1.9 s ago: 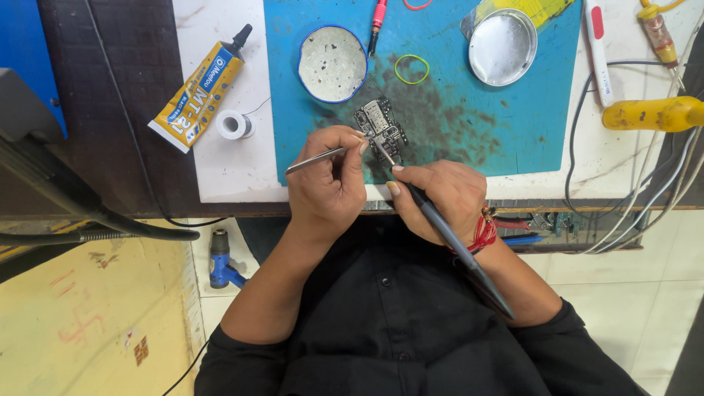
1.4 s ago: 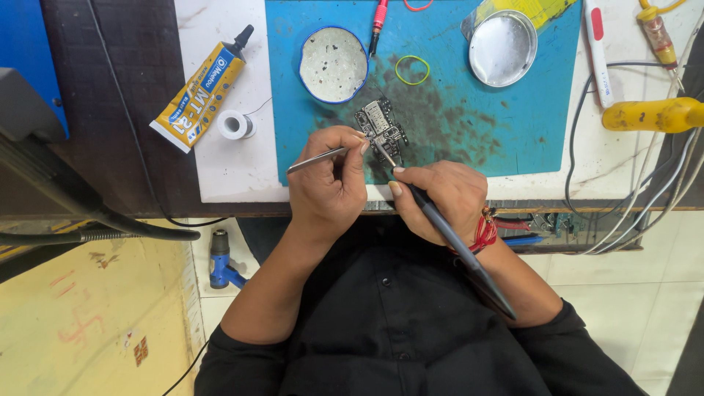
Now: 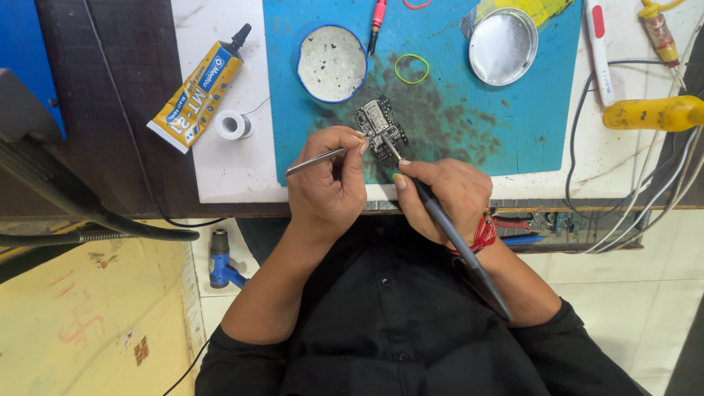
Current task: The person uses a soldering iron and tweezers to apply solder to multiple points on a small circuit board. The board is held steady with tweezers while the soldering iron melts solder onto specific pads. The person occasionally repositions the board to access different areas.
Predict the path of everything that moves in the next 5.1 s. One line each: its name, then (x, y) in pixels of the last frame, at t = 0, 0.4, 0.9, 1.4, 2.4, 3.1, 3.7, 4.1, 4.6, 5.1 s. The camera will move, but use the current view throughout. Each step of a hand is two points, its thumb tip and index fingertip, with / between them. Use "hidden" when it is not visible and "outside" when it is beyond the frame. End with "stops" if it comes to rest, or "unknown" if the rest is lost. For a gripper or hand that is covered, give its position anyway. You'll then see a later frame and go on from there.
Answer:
grey soldering iron: (442, 220) (442, 219) (447, 223) (446, 225) (442, 228) (461, 219) stops

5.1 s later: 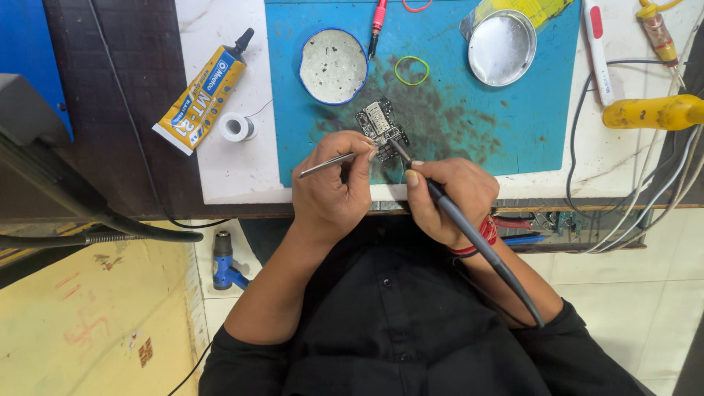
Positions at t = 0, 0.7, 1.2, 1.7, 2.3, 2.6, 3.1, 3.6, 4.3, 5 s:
grey soldering iron: (459, 218) (420, 190) (445, 209) (451, 196) (484, 205) (482, 202) (481, 203) stops
metal tweezers: (338, 161) (293, 152) (299, 160) (310, 149) (344, 151) stops
small black circuit board: (383, 130) (379, 139) (392, 149) (384, 137) (388, 124) stops
left hand: (370, 147)/(360, 146) (334, 146)/(314, 136) (338, 154)/(319, 146) (353, 143)/(341, 134) (379, 140)/(370, 134) stops
right hand: (412, 171)/(422, 168) (388, 165)/(405, 129) (418, 179)/(438, 150) (421, 172)/(438, 133) (430, 163)/(438, 156) (428, 160)/(437, 155) (429, 162)/(436, 156) (427, 159)/(437, 154) stops

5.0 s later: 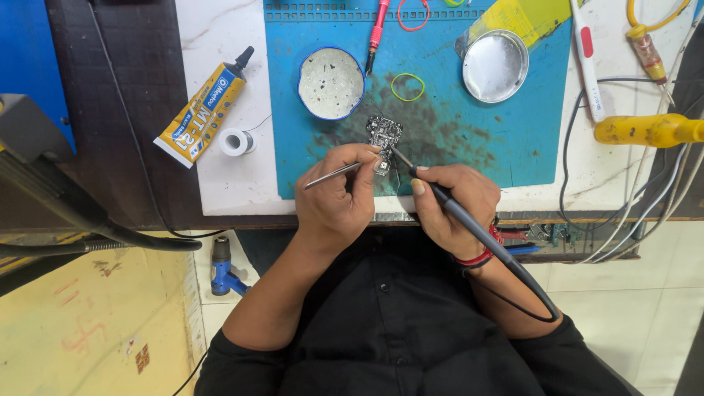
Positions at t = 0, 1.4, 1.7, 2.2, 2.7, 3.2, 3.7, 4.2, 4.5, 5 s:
grey soldering iron: (469, 222) (468, 224) (468, 224) (470, 225) (459, 223) (459, 223) (455, 222) (457, 220) (458, 221) (452, 223)

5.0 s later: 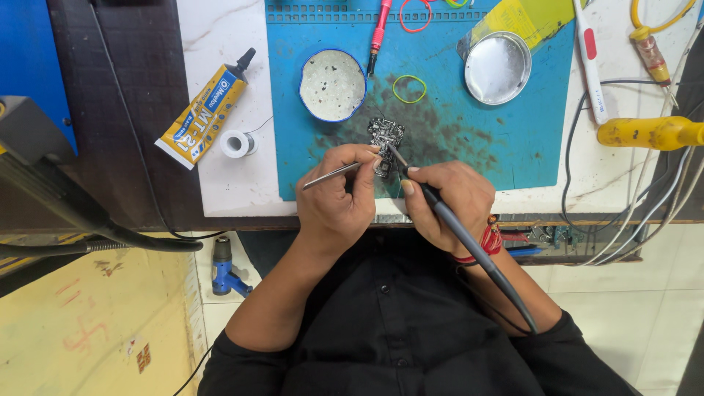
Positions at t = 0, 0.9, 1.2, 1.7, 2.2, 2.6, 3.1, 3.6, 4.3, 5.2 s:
grey soldering iron: (454, 225) (453, 225) (455, 226) (453, 225) (452, 225) (459, 220) (413, 202) stops
metal tweezers: (342, 171) (341, 171) (338, 169) (338, 169) (339, 170) (337, 169) (306, 168) (302, 162) (282, 127) (283, 121)
left hand: (374, 158)/(365, 156) (374, 159)/(365, 155) (370, 156)/(361, 152) (370, 156)/(361, 153) (371, 157)/(363, 153) (370, 155)/(361, 152) (349, 158)/(336, 148) (344, 156)/(328, 144) (316, 112)/(304, 109) (317, 105)/(307, 104)
right hand: (408, 180)/(418, 173) (406, 181)/(416, 174) (406, 181)/(417, 174) (406, 183)/(417, 173) (404, 183)/(416, 173) (414, 179)/(421, 168) (391, 174)/(397, 147) (382, 181)/(398, 146) stops

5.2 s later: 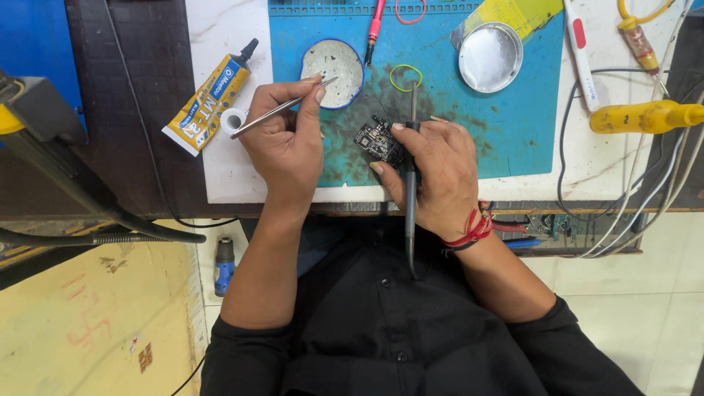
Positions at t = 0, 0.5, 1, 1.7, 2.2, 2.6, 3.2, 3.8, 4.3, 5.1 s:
grey soldering iron: (411, 180) (419, 182) (429, 183) (428, 184) (471, 193) (482, 207) (476, 206) (477, 211) stops
metal tweezers: (284, 106) (280, 104) (272, 108) (278, 104) (333, 151) (342, 150) stops
left hand: (317, 90)/(307, 89) (313, 88)/(301, 88) (308, 90)/(297, 90) (314, 86)/(302, 88) (367, 138)/(359, 136) (378, 144)/(369, 142) stops
right hand: (379, 165)/(397, 127) (382, 167)/(402, 129) (396, 162)/(426, 120) (394, 162)/(423, 122) (431, 156)/(442, 137) (430, 162)/(434, 164) (425, 162)/(431, 164) stops

